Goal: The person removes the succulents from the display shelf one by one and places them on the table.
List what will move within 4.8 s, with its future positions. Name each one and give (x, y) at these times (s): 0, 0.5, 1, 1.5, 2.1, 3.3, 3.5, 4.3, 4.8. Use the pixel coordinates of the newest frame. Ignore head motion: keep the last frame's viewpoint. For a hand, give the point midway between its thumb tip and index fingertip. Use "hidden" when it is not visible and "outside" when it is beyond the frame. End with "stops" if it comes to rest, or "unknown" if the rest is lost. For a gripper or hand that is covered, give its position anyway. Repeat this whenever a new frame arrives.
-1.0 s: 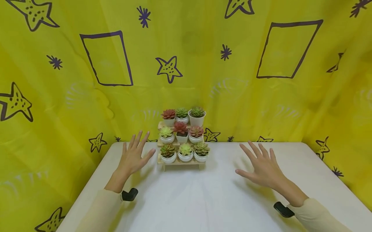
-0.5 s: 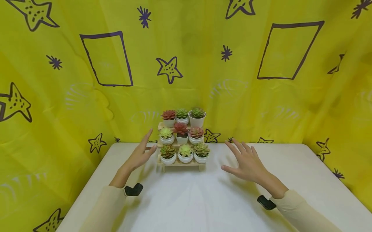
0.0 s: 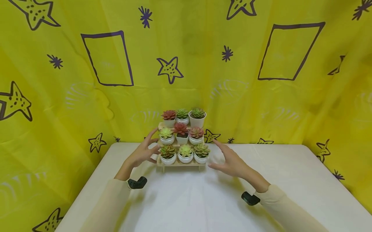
green succulent in round white pot: (201, 153) (201, 153) (201, 153) (201, 153) (203, 153) (219, 147) stops
right hand: (214, 152) (208, 151) (206, 154) (205, 154) (208, 154) (224, 148) stops

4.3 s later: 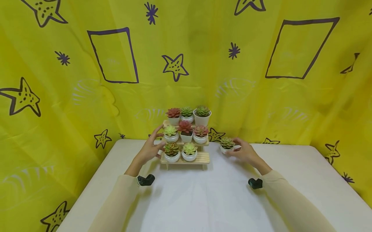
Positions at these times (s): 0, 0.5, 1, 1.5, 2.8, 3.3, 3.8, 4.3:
right hand: (231, 147) (230, 148) (231, 148) (231, 148) (238, 144) (238, 142) (230, 145) (219, 146)

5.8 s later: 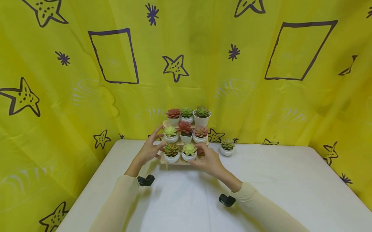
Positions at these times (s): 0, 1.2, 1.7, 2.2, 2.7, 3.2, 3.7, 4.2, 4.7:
pale green succulent in round white pot: (189, 152) (189, 152) (191, 152) (193, 153) (209, 153) (228, 145) (239, 143) (243, 144) (244, 146)
right hand: (194, 154) (193, 154) (195, 153) (197, 154) (213, 154) (233, 147) (244, 144) (247, 145) (249, 147)

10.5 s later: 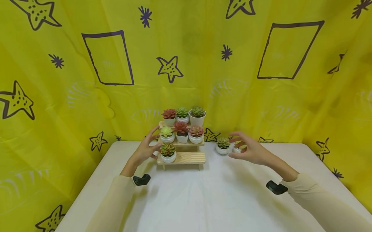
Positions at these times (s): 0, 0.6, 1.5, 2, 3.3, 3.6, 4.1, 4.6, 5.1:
red-tipped green succulent in round white pot: (168, 153) (168, 153) (168, 153) (168, 153) (168, 152) (168, 152) (170, 153) (182, 157) (199, 157)
right hand: (232, 145) (213, 150) (185, 156) (175, 154) (171, 153) (171, 154) (174, 154) (186, 159) (203, 158)

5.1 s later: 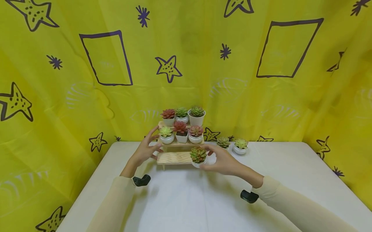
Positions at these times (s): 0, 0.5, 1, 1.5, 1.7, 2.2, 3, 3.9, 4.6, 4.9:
red-tipped green succulent in round white pot: (199, 157) (220, 148) (243, 137) (256, 135) (259, 135) (260, 139) (256, 143) stops
right hand: (202, 157) (224, 149) (248, 139) (260, 136) (262, 136) (264, 141) (262, 144) stops

